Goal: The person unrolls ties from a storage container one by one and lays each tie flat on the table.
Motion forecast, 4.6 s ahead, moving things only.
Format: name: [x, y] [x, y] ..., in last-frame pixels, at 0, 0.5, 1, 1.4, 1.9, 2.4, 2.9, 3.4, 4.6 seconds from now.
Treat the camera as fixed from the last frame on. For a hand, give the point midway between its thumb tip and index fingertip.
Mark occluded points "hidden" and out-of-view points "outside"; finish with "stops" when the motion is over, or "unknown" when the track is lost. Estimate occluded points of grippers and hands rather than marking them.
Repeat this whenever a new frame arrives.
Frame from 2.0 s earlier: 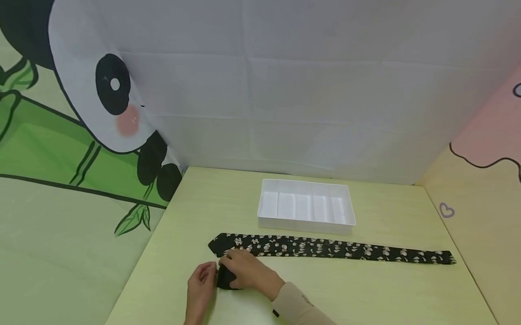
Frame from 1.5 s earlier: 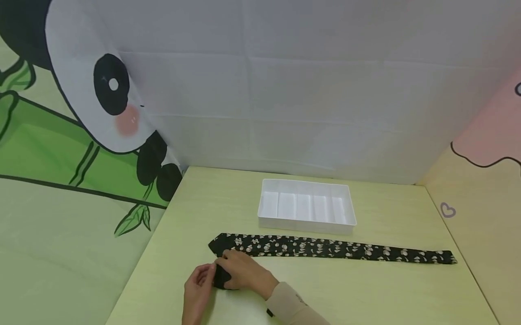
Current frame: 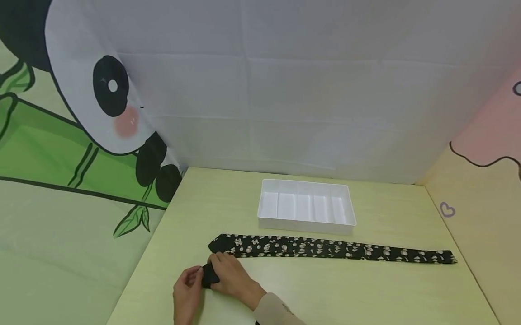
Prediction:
dark navy tie: [210, 275] [209, 276] [210, 275] [213, 275] [217, 274] [221, 274] [223, 275] [226, 274] [233, 275]
left hand: [193, 266] [192, 264] [195, 263] [197, 264] [200, 265] [202, 266] [203, 267] [205, 268] [208, 272]
right hand: [204, 272] [203, 272] [204, 272] [207, 271] [210, 270] [215, 269] [220, 267] [225, 268] [239, 267]

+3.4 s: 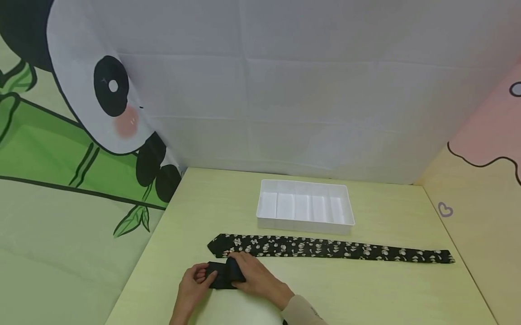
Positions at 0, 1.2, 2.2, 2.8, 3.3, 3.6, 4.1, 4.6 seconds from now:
dark navy tie: [225, 274] [232, 275] [238, 274] [239, 274] [241, 275] [242, 275] stops
right hand: [224, 268] [238, 267] [250, 267] [251, 267] [253, 268] [256, 269] [259, 270] [264, 271]

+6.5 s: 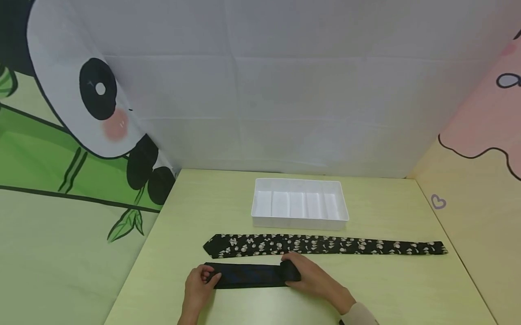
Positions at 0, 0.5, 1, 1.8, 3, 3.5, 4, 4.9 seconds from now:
dark navy tie: [252, 275] [253, 275] [256, 276] [260, 275] [267, 276] [268, 275] [270, 276] [276, 276]
right hand: [276, 269] [280, 270] [287, 269] [295, 270] [307, 271] [310, 271] [315, 271] [324, 271]

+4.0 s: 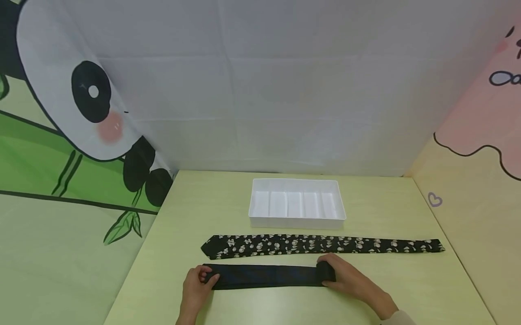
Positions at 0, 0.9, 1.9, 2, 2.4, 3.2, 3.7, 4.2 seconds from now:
dark navy tie: [268, 276] [274, 276] [279, 275] [280, 275] [282, 275] [287, 276] [290, 276] [292, 276]
right hand: [312, 271] [322, 271] [333, 272] [333, 272] [337, 271] [347, 271] [352, 271] [358, 272]

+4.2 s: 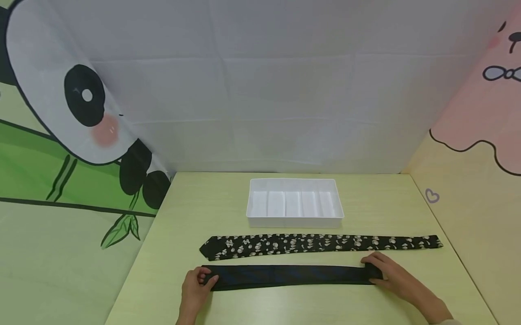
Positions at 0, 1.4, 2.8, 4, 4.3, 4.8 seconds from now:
dark navy tie: [291, 275] [299, 275] [306, 275] [309, 275] [312, 275] [314, 275]
right hand: [357, 270] [370, 270] [383, 275] [393, 276] [396, 275] [401, 273]

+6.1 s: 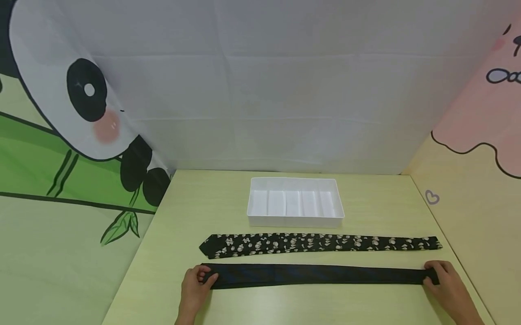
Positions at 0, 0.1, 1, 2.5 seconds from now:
right hand: [417, 272] [418, 272] [434, 271] [441, 276]

